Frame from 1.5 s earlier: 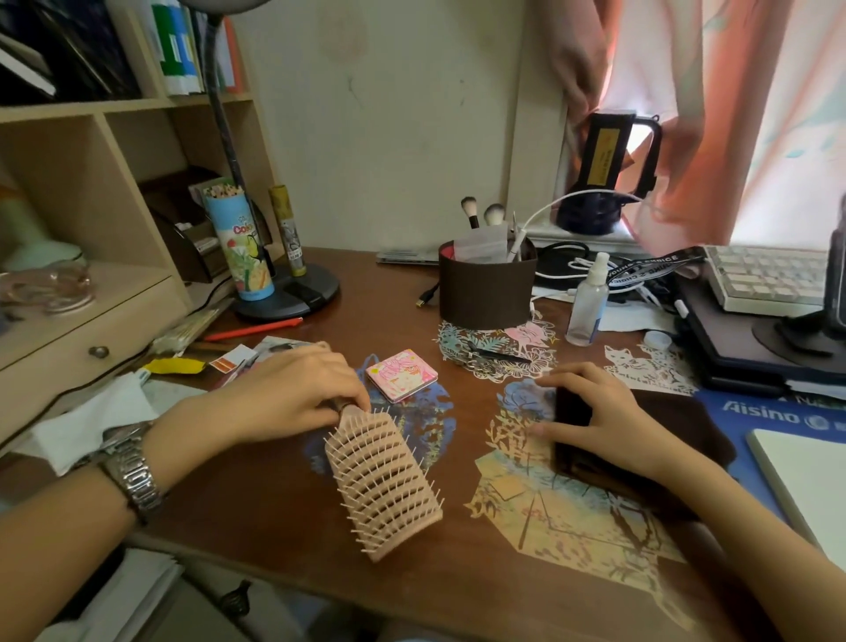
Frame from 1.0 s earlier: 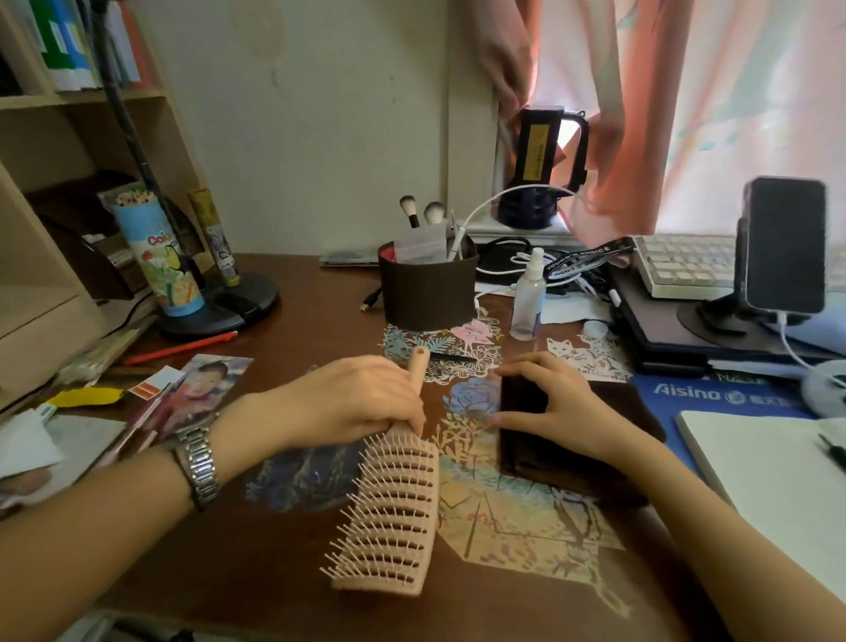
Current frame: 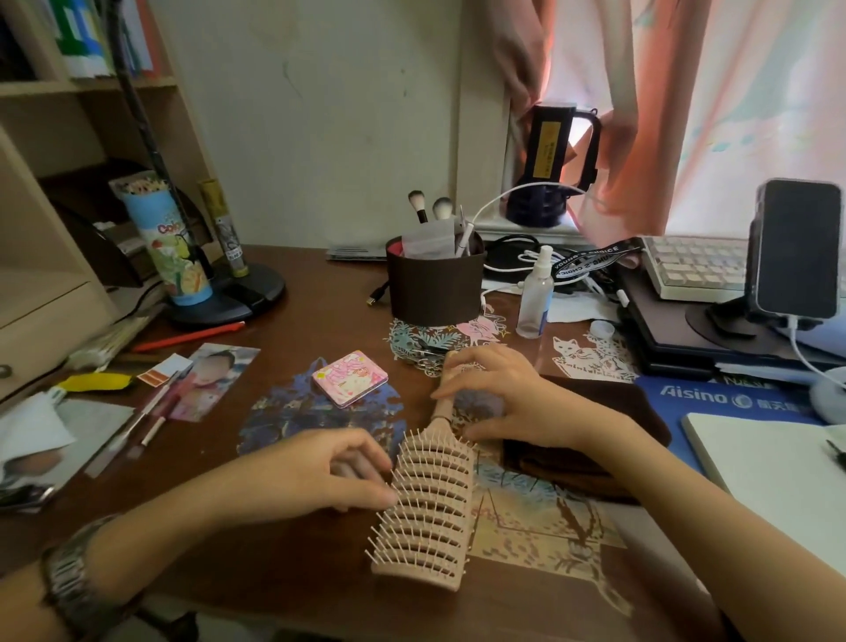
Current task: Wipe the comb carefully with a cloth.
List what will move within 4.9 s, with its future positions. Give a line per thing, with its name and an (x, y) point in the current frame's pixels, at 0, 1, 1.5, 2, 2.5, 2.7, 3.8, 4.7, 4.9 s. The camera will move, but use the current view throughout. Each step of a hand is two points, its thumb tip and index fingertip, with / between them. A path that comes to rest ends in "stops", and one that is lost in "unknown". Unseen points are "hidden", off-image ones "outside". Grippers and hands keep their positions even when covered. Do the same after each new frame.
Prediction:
pale pink vented hairbrush: (432, 477) (385, 442) (370, 438) (362, 422) (364, 422) (372, 421) (416, 415) (429, 409) (430, 409)
folded dark brown cloth: (584, 437) (584, 437) (584, 437) (582, 435) (582, 432) (584, 431) (571, 434) (524, 429) (523, 428)
left hand: (401, 500)/(401, 469) (360, 478)/(371, 408) (347, 471)/(365, 399) (333, 449)/(357, 386) (368, 463)/(378, 381) (380, 451)/(390, 383) (405, 449)/(413, 387) (421, 433)/(430, 377) (421, 434)/(431, 376)
right hand: (460, 433)/(431, 397) (415, 427)/(417, 396) (462, 389)/(463, 349) (514, 394)/(520, 375) (529, 380)/(529, 366) (547, 378)/(546, 363) (522, 414)/(508, 380) (465, 412)/(456, 380) (464, 413)/(452, 387)

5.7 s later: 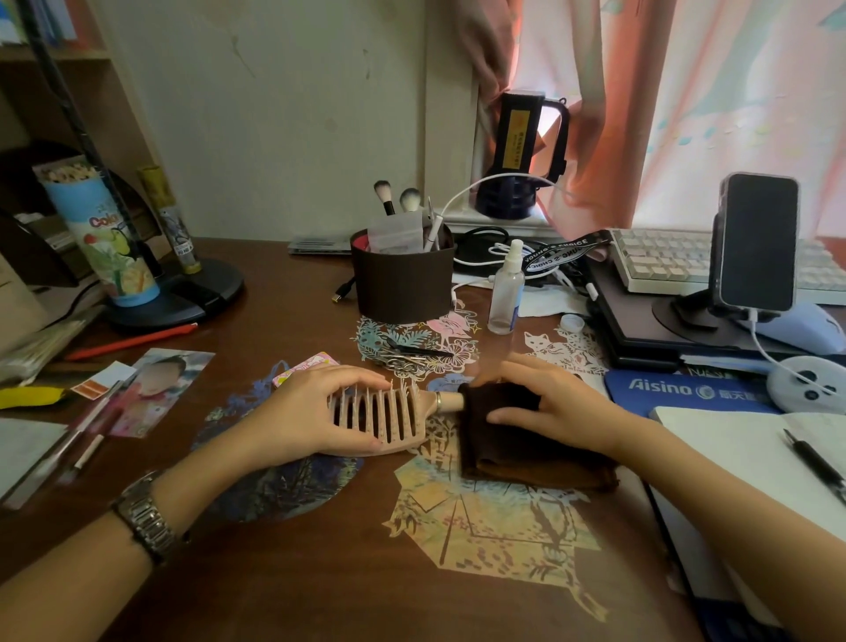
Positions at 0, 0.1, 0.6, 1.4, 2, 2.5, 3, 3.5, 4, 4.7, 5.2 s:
pale pink vented hairbrush: (399, 414) (399, 414) (396, 415) (381, 415) (383, 408) (382, 405) (382, 406) (387, 408) stops
folded dark brown cloth: (535, 436) (543, 435) (566, 435) (557, 433) (557, 433) (557, 433) (557, 433) (560, 430) (537, 426) (499, 432) (505, 433)
left hand: (385, 438)/(395, 376) (385, 438)/(395, 376) (373, 450)/(384, 376) (302, 457)/(318, 381) (311, 402)/(310, 376) (319, 482)/(321, 364) (321, 460)/(320, 377) (328, 463)/(328, 382) stops
right hand: (487, 410)/(474, 388) (496, 413)/(478, 386) (517, 416)/(505, 386) (435, 416)/(421, 393) (432, 408)/(425, 386) (440, 408)/(420, 389) (442, 411)/(424, 392) (514, 391)/(502, 373) (483, 403)/(464, 378) (446, 408)/(427, 385) (455, 391)/(448, 383)

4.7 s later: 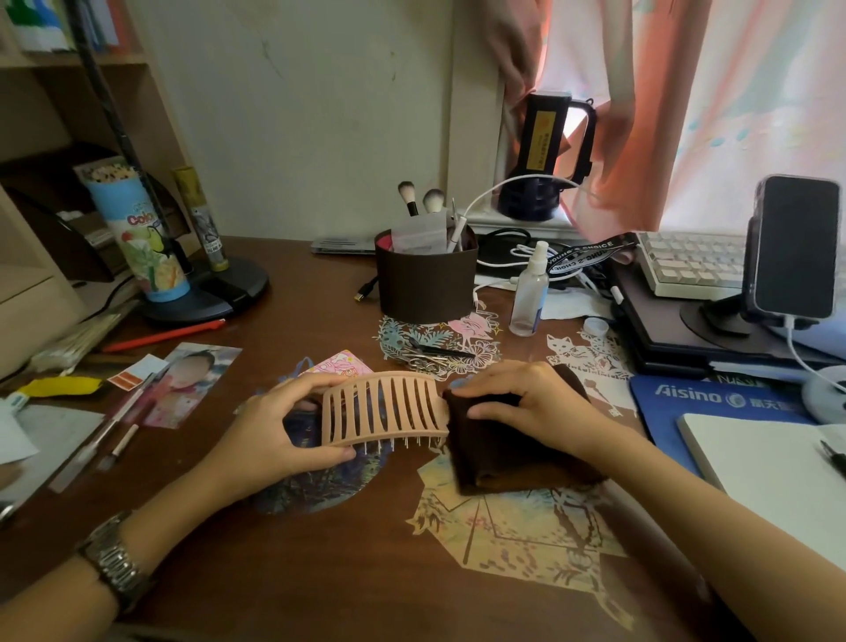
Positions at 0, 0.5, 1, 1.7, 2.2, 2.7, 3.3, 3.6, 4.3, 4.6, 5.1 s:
pale pink vented hairbrush: (416, 408) (415, 405) (415, 408) (415, 406) (406, 406) (394, 410) (392, 409) (394, 411) (397, 415) (402, 411) (421, 404)
folded dark brown cloth: (524, 434) (529, 436) (530, 431) (530, 424) (471, 421) (444, 419) (434, 419) (396, 422) (384, 424) (422, 420) (486, 423)
left hand: (355, 457)/(354, 381) (356, 457)/(355, 380) (358, 460)/(358, 377) (356, 454)/(354, 379) (357, 455)/(355, 375) (354, 458)/(351, 375) (345, 447)/(341, 373) stops
right hand: (469, 408)/(450, 385) (478, 392)/(470, 384) (479, 393)/(477, 384) (480, 379)/(468, 357) (430, 370)/(414, 351) (404, 380)/(394, 356) (419, 414)/(391, 392) (382, 418)/(356, 402) (372, 422)/(348, 409) (413, 419)/(385, 404) (463, 427)/(433, 406)

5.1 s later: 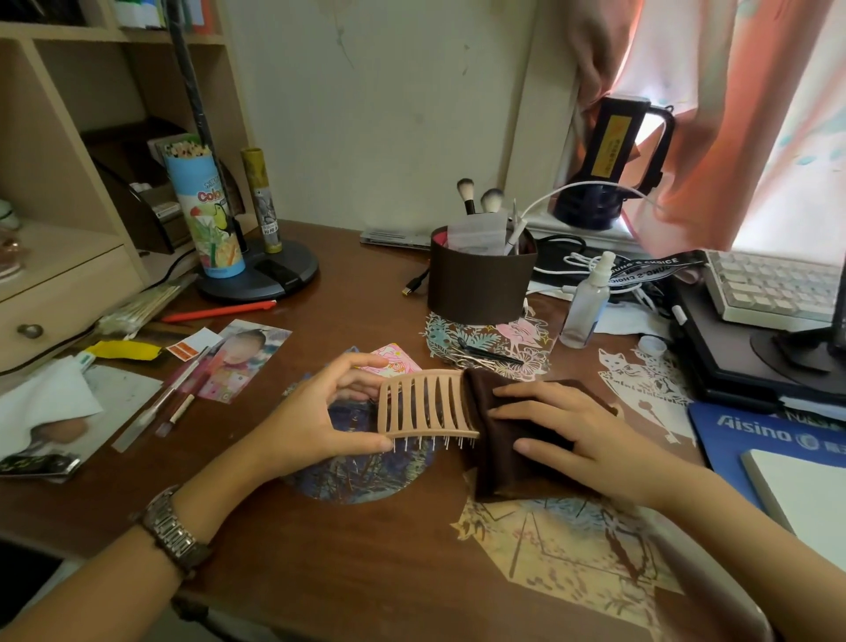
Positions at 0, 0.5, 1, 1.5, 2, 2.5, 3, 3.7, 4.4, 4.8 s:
pale pink vented hairbrush: (460, 405) (451, 406) (437, 405) (381, 403) (352, 409) (361, 405) stops
folded dark brown cloth: (545, 436) (521, 433) (504, 430) (431, 425) (402, 429) (408, 427) (409, 422) (504, 364) (644, 400) (626, 398)
left hand: (398, 448)/(393, 364) (398, 449)/(392, 363) (389, 446)/(391, 363) (327, 448)/(336, 366) (294, 455)/(305, 365) (325, 405)/(338, 377) (353, 400)/(368, 373) (444, 361)/(460, 298) (590, 385)/(594, 342) (575, 392)/(584, 351)
right hand: (517, 436)/(485, 410) (489, 432)/(460, 404) (475, 444)/(448, 398) (403, 432)/(375, 392) (389, 419)/(365, 377) (466, 391)/(456, 372) (458, 395)/(443, 381) (558, 356)/(556, 326) (692, 403)/(680, 358) (679, 408)/(663, 361)

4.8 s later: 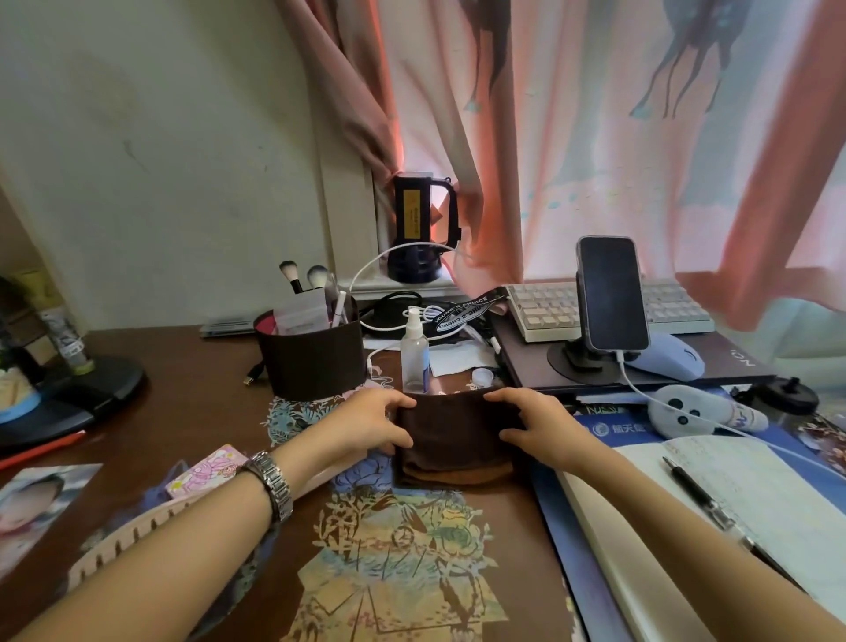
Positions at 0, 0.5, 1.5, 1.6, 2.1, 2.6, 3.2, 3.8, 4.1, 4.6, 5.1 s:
pale pink vented hairbrush: (185, 516) (185, 516) (227, 529) (228, 529) (214, 497) (230, 509) (220, 535) (183, 479) (171, 428) (167, 396) (161, 399)
folded dark brown cloth: (457, 436) (456, 437) (477, 434) stops
left hand: (412, 443)/(418, 399) (415, 442)/(419, 402) (125, 620)/(148, 521) outside/(141, 527) (83, 512)/(101, 522) (115, 536)/(105, 496) (99, 548)/(97, 515) (69, 436)/(76, 414) (83, 443)/(75, 418) (97, 453)/(103, 435) (104, 455)/(110, 442)
right hand: (501, 431)/(483, 391) (479, 435)/(482, 400) (302, 489)/(281, 465) (298, 496)/(276, 476) (286, 508)/(273, 485) (291, 517)/(285, 500) (267, 552)/(255, 531) (189, 525)/(190, 493) (160, 463)/(175, 446) (145, 420)/(164, 412) (132, 419)/(162, 409)

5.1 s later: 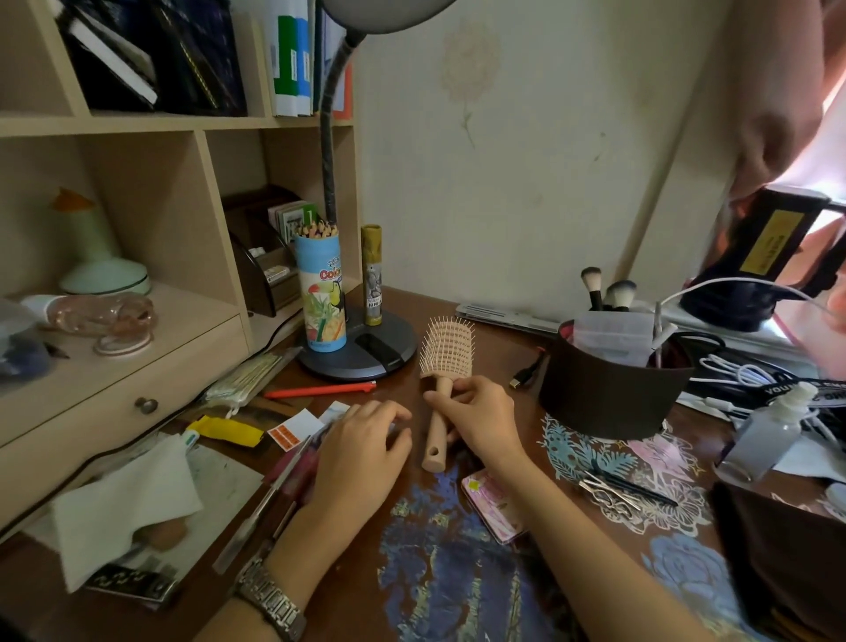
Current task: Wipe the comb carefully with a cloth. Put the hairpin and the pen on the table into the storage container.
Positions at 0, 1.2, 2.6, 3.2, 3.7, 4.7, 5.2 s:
small pink square case: (500, 503) (500, 503) (508, 431) stops
left hand: (407, 421)/(410, 409) (468, 455)/(463, 426) (503, 451)/(514, 405) (496, 443)/(515, 396) (519, 421)/(533, 383) (591, 482)/(584, 479) (601, 492)/(595, 492)
right hand: (427, 392)/(447, 389) (595, 519)/(599, 500) (601, 519)/(600, 495) (598, 516)/(599, 493) (601, 515)/(605, 498) (690, 488)/(690, 478) (661, 497)/(667, 484)

